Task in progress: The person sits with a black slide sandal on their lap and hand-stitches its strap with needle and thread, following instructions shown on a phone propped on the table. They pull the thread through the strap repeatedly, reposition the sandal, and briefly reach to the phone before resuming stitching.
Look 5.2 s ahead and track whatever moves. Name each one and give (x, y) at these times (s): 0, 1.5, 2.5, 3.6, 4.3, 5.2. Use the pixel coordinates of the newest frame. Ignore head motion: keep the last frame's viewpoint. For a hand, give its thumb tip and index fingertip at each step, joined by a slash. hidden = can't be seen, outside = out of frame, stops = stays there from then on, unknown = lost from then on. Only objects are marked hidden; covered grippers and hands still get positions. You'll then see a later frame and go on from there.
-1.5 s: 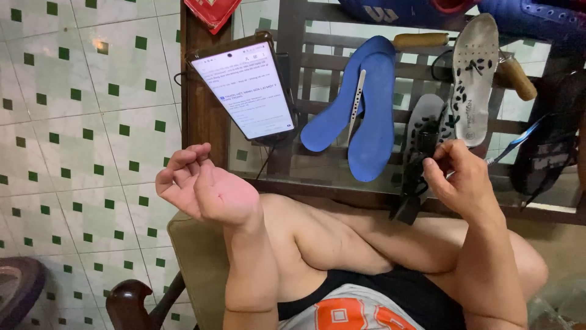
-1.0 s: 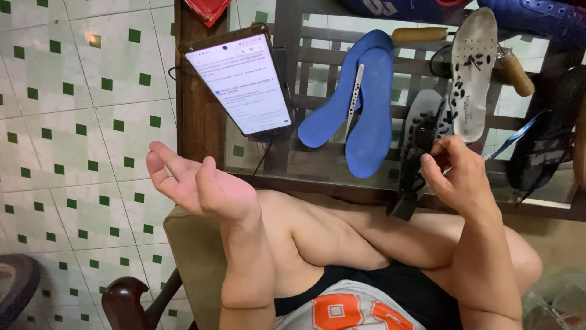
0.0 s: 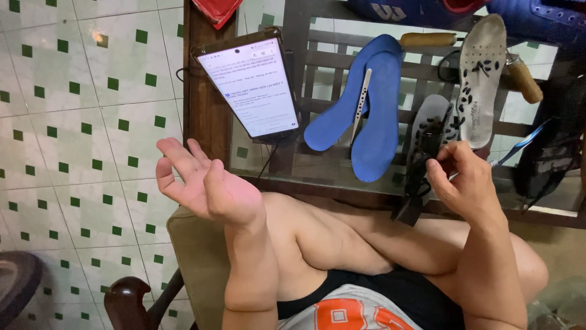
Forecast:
black heeled slide sandal: (422, 173) (431, 179) (458, 209) (481, 241) (509, 259) (438, 247)
left hand: (218, 168)/(175, 162) (316, 177)/(296, 167) (467, 197)/(446, 189) (472, 226)/(466, 229) (515, 263)/(501, 255) (441, 257)/(437, 253)
right hand: (432, 164)/(442, 163) (441, 171)/(450, 168) (470, 195)/(472, 190) (483, 246)/(481, 239) (507, 245)/(507, 242) (439, 232)/(442, 230)

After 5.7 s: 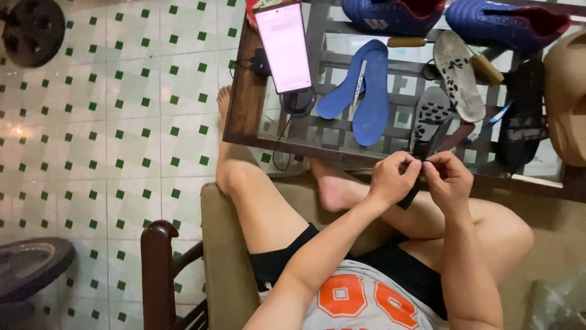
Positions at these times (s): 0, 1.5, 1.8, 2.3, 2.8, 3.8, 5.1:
left hand: (419, 162)/(417, 167) (411, 153)/(409, 157) (413, 154)/(409, 159) (413, 154)/(410, 161) (412, 154)/(409, 160) (411, 152)/(407, 160) (408, 152)/(406, 161)
right hand: (427, 162)/(428, 160) (420, 150)/(423, 150) (421, 153)/(424, 152) (421, 151)/(423, 151) (421, 151)/(423, 150) (420, 151)/(422, 149) (417, 150)/(419, 148)

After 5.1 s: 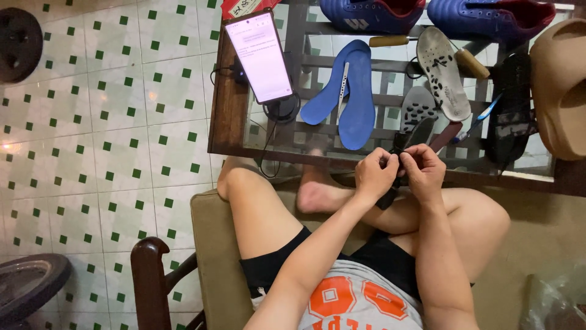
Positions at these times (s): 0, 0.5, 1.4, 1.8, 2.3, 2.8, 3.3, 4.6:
black heeled slide sandal: (402, 164) (402, 164) (370, 198) (358, 215) (356, 222) (346, 227) (344, 234) (331, 257)
left hand: (393, 157)/(392, 166) (393, 159)/(391, 167) (358, 197)/(355, 200) (348, 219)/(347, 223) (348, 234)/(330, 226) (354, 244)/(351, 183) (353, 238)/(345, 185) (344, 258)/(332, 214)
right hand: (403, 153)/(405, 151) (402, 155)/(407, 152) (372, 194)/(371, 192) (361, 214)/(358, 212) (354, 228)/(356, 227) (354, 231)/(356, 230) (358, 236)/(353, 226) (346, 252)/(344, 251)

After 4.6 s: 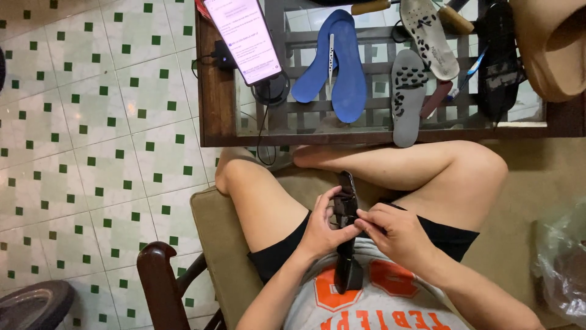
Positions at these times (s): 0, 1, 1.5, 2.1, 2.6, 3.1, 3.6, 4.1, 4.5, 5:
black heeled slide sandal: (346, 229) (351, 229) (353, 228) (353, 228) (350, 226) (352, 224) (352, 228) (359, 225) (359, 219) (352, 223)
left hand: (360, 227)/(340, 188) (353, 224)/(352, 205) (354, 224)/(355, 210) (363, 228)/(361, 197) (351, 220)/(359, 201) (351, 211)/(357, 207) (351, 212)/(363, 209) (354, 236)/(342, 238) (289, 292)/(279, 290) (282, 254)/(283, 247)
right hand: (360, 222)/(359, 221) (358, 222)/(360, 220) (362, 222)/(367, 221) (363, 223)/(358, 216) (362, 224)/(352, 214) (359, 217)/(358, 220) (359, 222)/(366, 224) (366, 216)/(364, 218) (367, 206)/(367, 208) (360, 210)/(360, 214)

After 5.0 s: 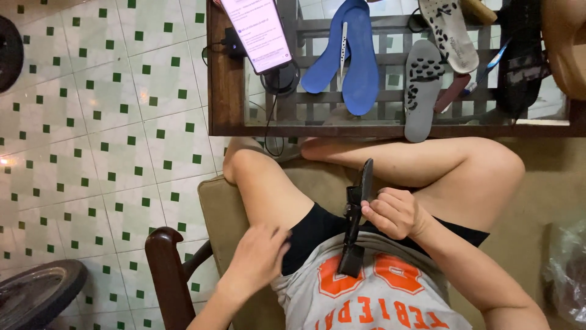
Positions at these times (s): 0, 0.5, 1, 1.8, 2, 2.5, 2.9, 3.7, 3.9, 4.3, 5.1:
black heeled slide sandal: (355, 217) (357, 216) (356, 217) (351, 233) (351, 242) (348, 263) (355, 254) (356, 204) stops
left hand: (285, 245)/(285, 238) (363, 213)/(354, 190) (358, 216)/(349, 210) (345, 222)/(337, 230) (341, 231)/(336, 239) (327, 251)/(329, 261) (347, 250)/(340, 257) (250, 37)/(248, 29) (241, 22)/(244, 28) (236, 19)/(238, 24) (252, 40)/(240, 35)
right hand: (365, 205)/(364, 209) (368, 212)/(363, 209) (361, 209)/(360, 212) (353, 229)/(355, 230) (355, 233)/(353, 236) (347, 250)/(360, 209) (360, 236)/(372, 179) (358, 185)/(355, 151) (357, 184)/(353, 150) (355, 182)/(350, 150) (352, 181)/(349, 150)

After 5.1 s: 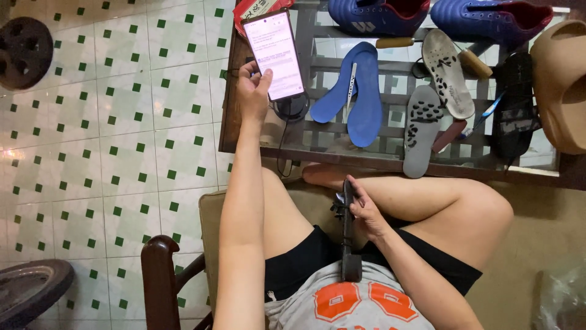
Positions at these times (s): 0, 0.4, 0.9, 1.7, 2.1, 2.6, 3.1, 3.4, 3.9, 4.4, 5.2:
left hand: (270, 71)/(260, 66) (265, 76)/(250, 67) (353, 197)/(345, 173) (339, 206)/(333, 204) (331, 203)/(328, 211) (330, 207)/(330, 215) (325, 209)/(328, 217) (326, 208)/(327, 218) (333, 212)/(332, 223) (335, 218)/(332, 229) (332, 231)/(332, 242)
right hand: (350, 207)/(349, 177) (350, 207)/(349, 177) (350, 204)/(351, 174) (347, 205)/(349, 175) (347, 206)/(349, 177) (347, 212)/(350, 174) (342, 212)/(348, 175) (342, 213)/(341, 200) (351, 211)/(349, 213) (353, 220)/(354, 220) (357, 217)/(361, 223)

